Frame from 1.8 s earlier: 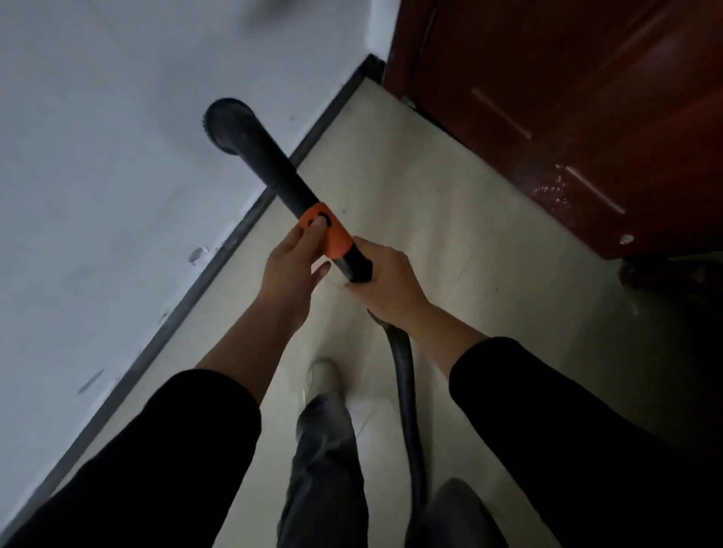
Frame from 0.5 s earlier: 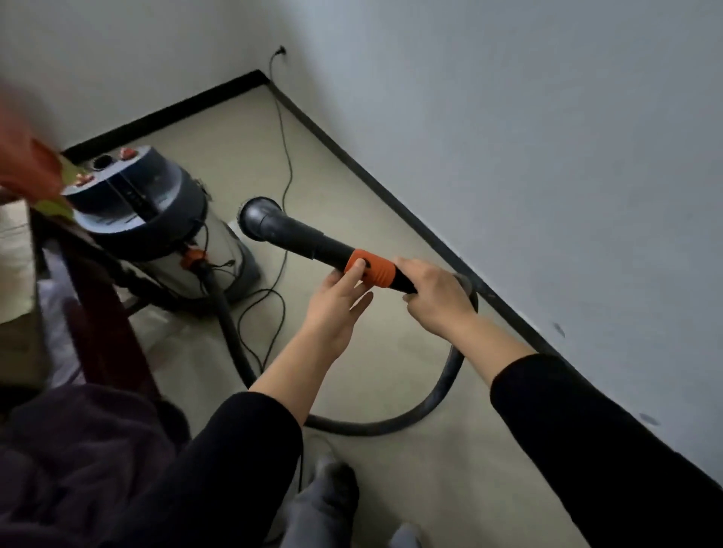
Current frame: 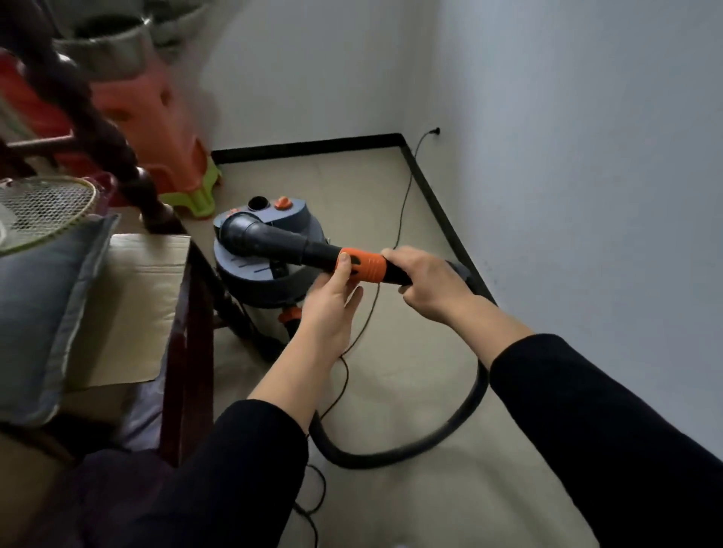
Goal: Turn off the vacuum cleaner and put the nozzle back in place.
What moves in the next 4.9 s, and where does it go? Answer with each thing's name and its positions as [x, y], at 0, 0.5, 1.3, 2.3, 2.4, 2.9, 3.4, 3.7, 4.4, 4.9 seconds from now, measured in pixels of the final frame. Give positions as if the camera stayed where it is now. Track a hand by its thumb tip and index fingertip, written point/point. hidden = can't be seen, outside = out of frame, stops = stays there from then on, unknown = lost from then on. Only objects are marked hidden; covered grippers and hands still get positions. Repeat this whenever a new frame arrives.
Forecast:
black vacuum hose with nozzle and orange collar: [364, 266] [314, 234] [298, 247] [325, 282] [326, 286] [296, 308] [290, 310] [276, 314] [327, 283] [352, 274]
left hand: [348, 257]/[351, 254] [303, 216]/[305, 223] [280, 230]/[286, 237] [274, 285]/[283, 283] [268, 302]/[278, 299] [268, 301]/[281, 303] [258, 312]/[263, 313] [236, 315]/[241, 332] [308, 269]/[290, 273] [428, 193]/[419, 196]
right hand: [406, 284]/[381, 260] [348, 229]/[342, 219] [274, 202]/[288, 205] [366, 256]/[366, 245] [358, 258]/[359, 247] [308, 291]/[300, 283] [308, 296]/[306, 282] [303, 295]/[294, 285] [344, 259]/[338, 251] [448, 186]/[445, 184]

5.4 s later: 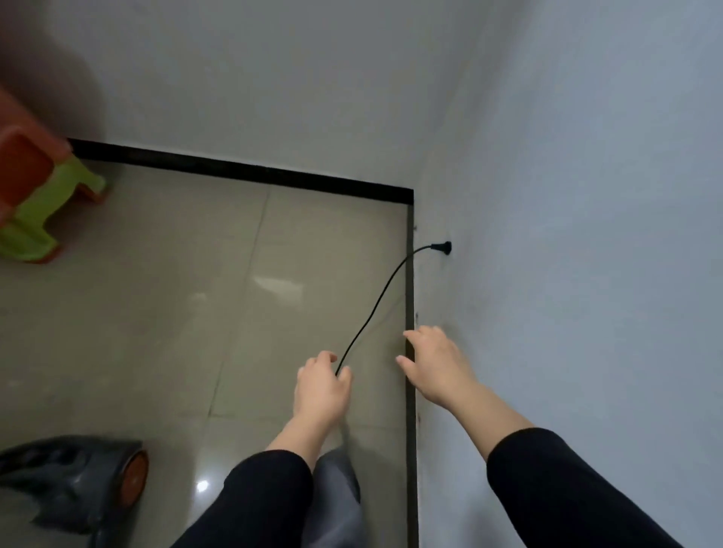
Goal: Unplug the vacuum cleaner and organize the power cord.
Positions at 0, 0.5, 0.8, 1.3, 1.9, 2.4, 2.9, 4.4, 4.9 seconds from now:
black power cord with plug: [378, 301] [406, 251] [412, 253] [364, 234] [273, 266] [228, 496] outside outside outside
left hand: [342, 363]/[331, 354] [392, 278]/[381, 272] [404, 283]/[397, 278] [357, 250]/[361, 256] [261, 355]/[270, 359] [157, 493]/[178, 501] outside outside outside
right hand: [399, 350]/[405, 333] [444, 252]/[434, 233] [450, 263]/[449, 257] [401, 234]/[392, 226] [361, 271]/[356, 279] [274, 516]/[257, 540] outside outside outside

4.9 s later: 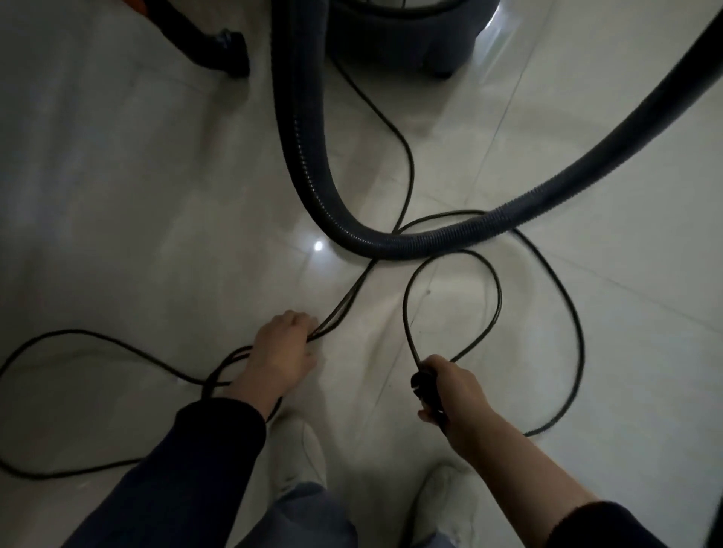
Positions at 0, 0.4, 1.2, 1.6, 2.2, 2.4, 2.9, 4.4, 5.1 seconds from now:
black vacuum hose with nozzle and orange collar: [384, 245] [384, 245] [384, 245] [384, 245] [384, 245] [384, 245] [384, 245] outside outside
black power cord with plug: [339, 311] [324, 332] outside [386, 211] outside outside outside outside outside
left hand: [309, 354]/[308, 326] [298, 372]/[285, 392] unknown
right hand: [420, 367]/[413, 379] [457, 390]/[453, 405] unknown

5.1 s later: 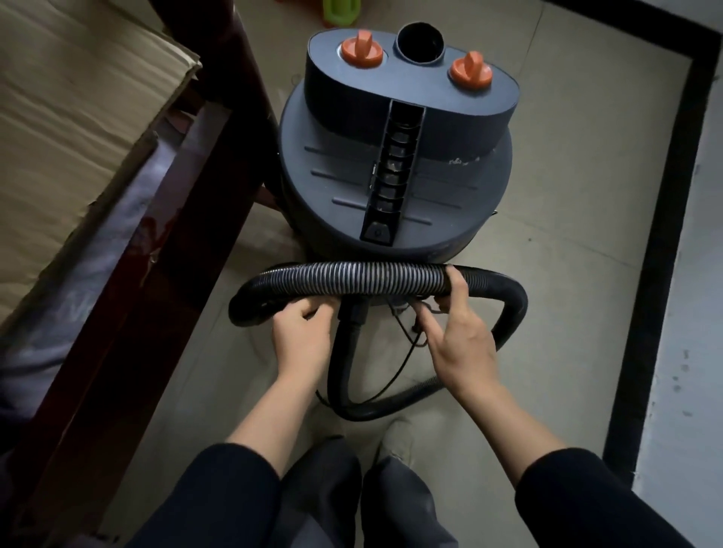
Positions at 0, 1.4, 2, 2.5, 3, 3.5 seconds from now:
black vacuum hose with nozzle and orange collar: [367, 278] [488, 114] outside outside outside outside
grey canister vacuum cleaner with orange knobs: [398, 153] [416, 44] outside outside outside outside
black power cord with plug: [401, 322] [464, 58] stops
left hand: [328, 298]/[334, 310] [477, 137]/[449, 84] [461, 13]/outside outside outside outside
right hand: [418, 300]/[448, 260] [446, 22]/[468, 3] outside outside outside outside

